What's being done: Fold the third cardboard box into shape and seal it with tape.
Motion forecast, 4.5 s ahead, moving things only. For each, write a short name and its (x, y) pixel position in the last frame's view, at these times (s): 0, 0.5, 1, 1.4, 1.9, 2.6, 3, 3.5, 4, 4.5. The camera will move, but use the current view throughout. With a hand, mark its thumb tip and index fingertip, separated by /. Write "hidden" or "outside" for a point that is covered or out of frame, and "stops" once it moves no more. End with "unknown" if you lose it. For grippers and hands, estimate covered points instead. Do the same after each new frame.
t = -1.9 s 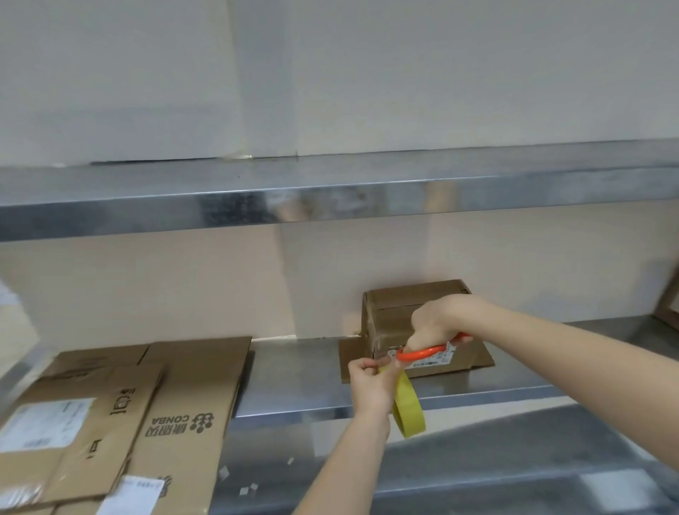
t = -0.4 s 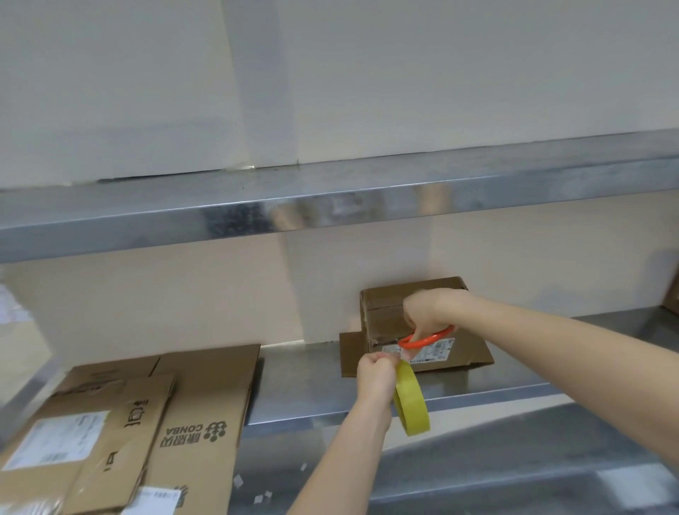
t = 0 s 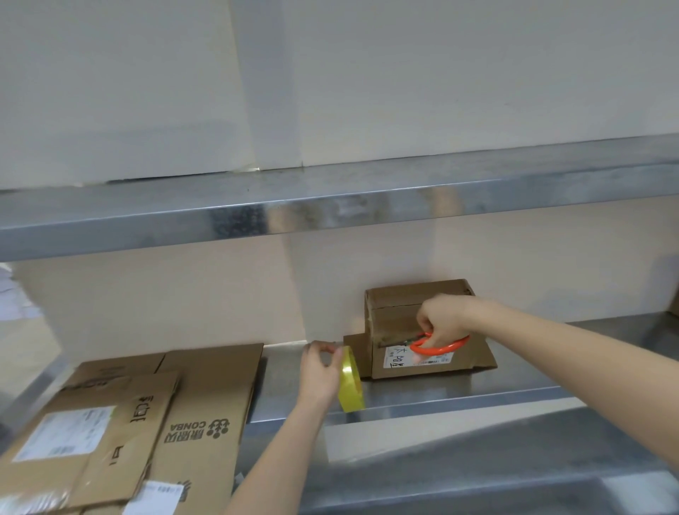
yellow tape roll: (349, 380) (328, 381) (322, 378) (312, 356) stops
red-handled scissors: (428, 343) (435, 348) (434, 340) (430, 336) (450, 347) (492, 306) (493, 321) (510, 356) (518, 373) (518, 373)
left hand: (341, 348)/(337, 351) (322, 344)/(320, 354) (302, 353)/(306, 332) (349, 313)/(348, 312) (378, 328)/(379, 324) (380, 332)/(374, 312) (376, 311)/(373, 309) (370, 313)/(365, 300) (372, 313)/(368, 307) (376, 315)/(381, 324)
right hand: (407, 361)/(436, 338) (415, 365)/(442, 339) (415, 354)/(439, 329) (412, 348)/(436, 326) (432, 361)/(457, 336) (489, 315)/(507, 315) (491, 326)/(503, 329) (505, 355)/(515, 357) (413, 282)/(404, 277) (370, 302)/(368, 291)

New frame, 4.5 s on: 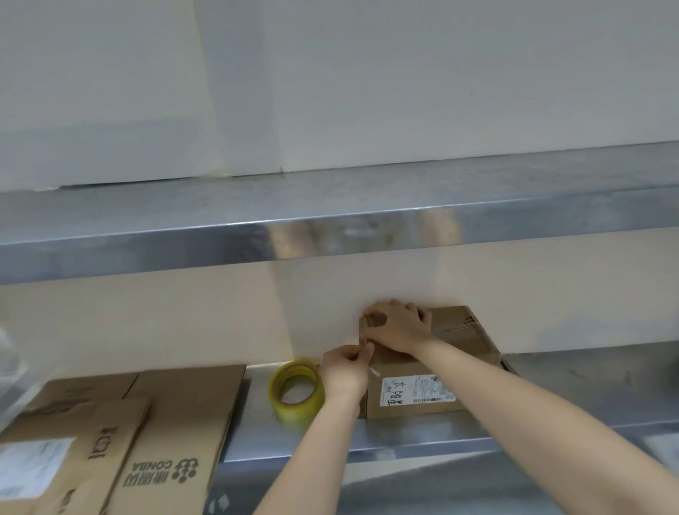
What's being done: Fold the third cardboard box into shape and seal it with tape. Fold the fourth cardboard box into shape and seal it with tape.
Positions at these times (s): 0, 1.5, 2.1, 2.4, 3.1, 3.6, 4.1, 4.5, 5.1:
oblong cardboard box with white label: (426, 361) (423, 365) (417, 365) (434, 338) (566, 350) outside outside outside outside
left hand: (369, 343)/(374, 355) (406, 346)/(374, 347) (375, 311)/(360, 340) (389, 288)/(369, 306) (467, 317)/(463, 315) (568, 354)/(564, 361) (644, 347)/(638, 354) outside outside
right hand: (363, 327)/(362, 312) (433, 319)/(479, 308) (461, 313)/(475, 322) (498, 273)/(516, 295) outside outside outside outside outside

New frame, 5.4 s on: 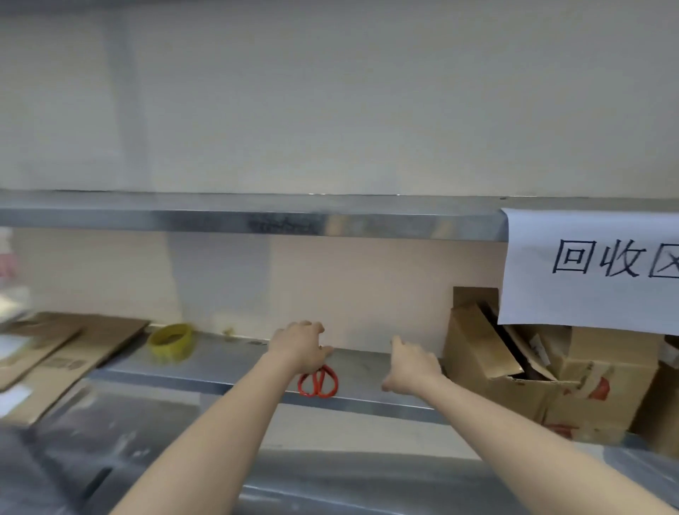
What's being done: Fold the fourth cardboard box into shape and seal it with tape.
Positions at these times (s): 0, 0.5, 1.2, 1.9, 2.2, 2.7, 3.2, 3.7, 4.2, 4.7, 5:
small cardboard box with black print and label: (27, 348) (27, 348) (27, 348) (27, 348) (5, 348) (94, 315) (215, 320) (221, 319) (223, 331) (229, 335) (236, 338)
left hand: (333, 342)/(323, 322) (141, 340)/(135, 334) (11, 331)/outside outside (0, 321)/outside (72, 279)/(76, 297) (200, 289)/(195, 299) (208, 307)/(208, 285) (207, 311)/(216, 310) (221, 308)/(216, 290) (226, 307)/(230, 299)
right hand: (385, 379)/(393, 345) (209, 342)/(209, 318) (77, 328)/(68, 313) (31, 343)/(61, 320) (43, 325)/(72, 301) (102, 293)/(149, 264) (203, 310)/(262, 269) (215, 327)/(263, 269) (214, 336)/(251, 294) (235, 319)/(262, 291) (241, 311)/(258, 301)

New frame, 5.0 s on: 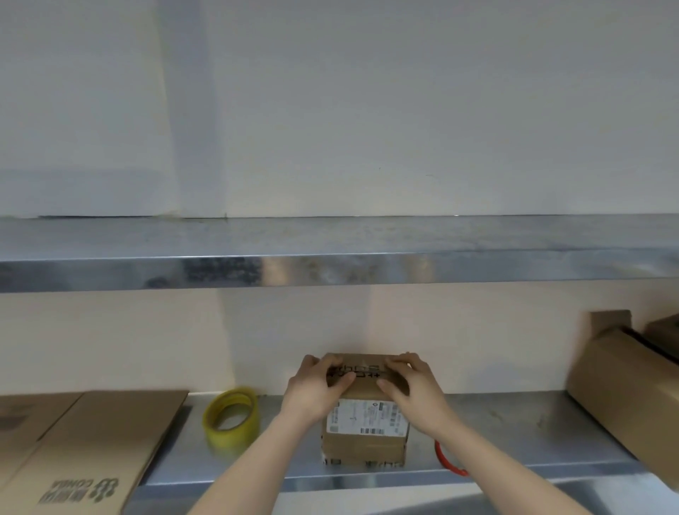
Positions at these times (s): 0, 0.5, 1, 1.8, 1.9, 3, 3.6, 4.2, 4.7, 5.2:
yellow tape roll: (231, 419) (231, 419) (241, 417) (345, 335) (347, 340) (413, 356) (410, 324) (412, 322) (405, 322) (421, 327)
left hand: (354, 370)/(343, 356) (275, 373)/(277, 376) (260, 402)/(264, 389) (316, 331)/(326, 312) (317, 333)/(330, 322) (409, 319)/(404, 315) (371, 327)/(366, 326) (374, 347)/(376, 345) (353, 314)/(359, 313) (377, 315)/(379, 319)
right hand: (379, 376)/(384, 355) (359, 375)/(363, 365) (354, 383)/(362, 366) (360, 353)/(373, 326) (362, 356)/(373, 324) (396, 346)/(409, 301) (404, 355)/(425, 344) (404, 335)/(405, 345) (412, 352)/(397, 338) (419, 349)/(432, 325)

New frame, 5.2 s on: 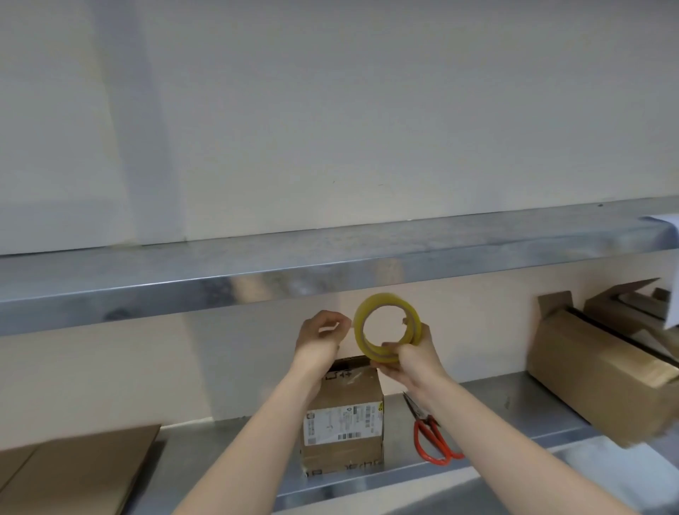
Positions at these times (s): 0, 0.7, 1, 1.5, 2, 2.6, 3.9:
yellow tape roll: (387, 327) (375, 329) (372, 327) (410, 327) (417, 331) (418, 337) (373, 340)
left hand: (345, 320)/(348, 324) (337, 337)/(346, 323) (337, 323)/(344, 321) (280, 331)/(287, 335) (287, 340)/(291, 350) (294, 359)/(291, 364) (288, 365)/(284, 367)
right hand: (388, 349)/(398, 324) (369, 328)/(372, 320) (363, 326)/(360, 318) (426, 319)/(432, 321) (419, 331)/(420, 343) (394, 347)/(404, 347) (386, 330)/(383, 334)

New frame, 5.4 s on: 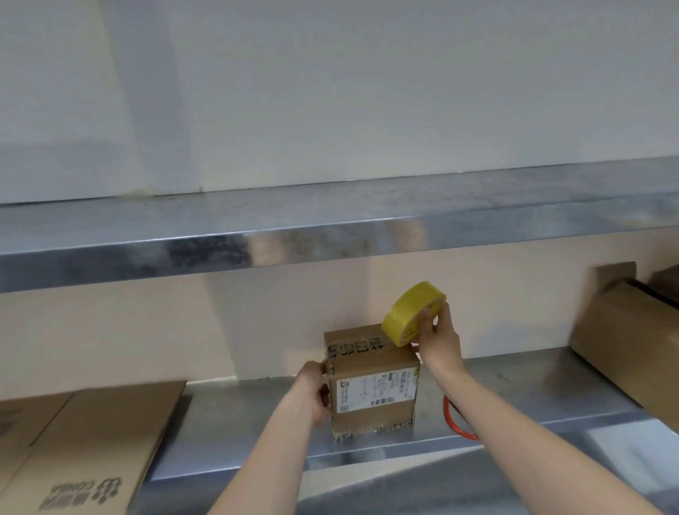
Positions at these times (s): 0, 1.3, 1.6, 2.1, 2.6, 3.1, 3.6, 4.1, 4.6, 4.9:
yellow tape roll: (414, 313) (480, 310) (477, 329) (478, 346) (466, 358) (470, 357) (466, 366) (465, 364) (482, 375) (463, 401)
left hand: (328, 374)/(339, 378) (377, 325)/(358, 332) (389, 332)/(365, 334) (358, 330)/(359, 327) (390, 340)/(321, 330) (327, 329)/(329, 329) (406, 338)/(334, 335) (477, 370)/(459, 385) (482, 347)/(418, 369) (468, 371)/(406, 375)
right hand: (422, 304)/(423, 308) (503, 307)/(499, 301) (500, 328)/(499, 320) (496, 358)/(497, 348) (489, 360)/(488, 350) (493, 362)/(482, 353) (483, 379)/(483, 370) (476, 373)/(486, 367) (495, 401)/(494, 381) (499, 393)/(490, 388)

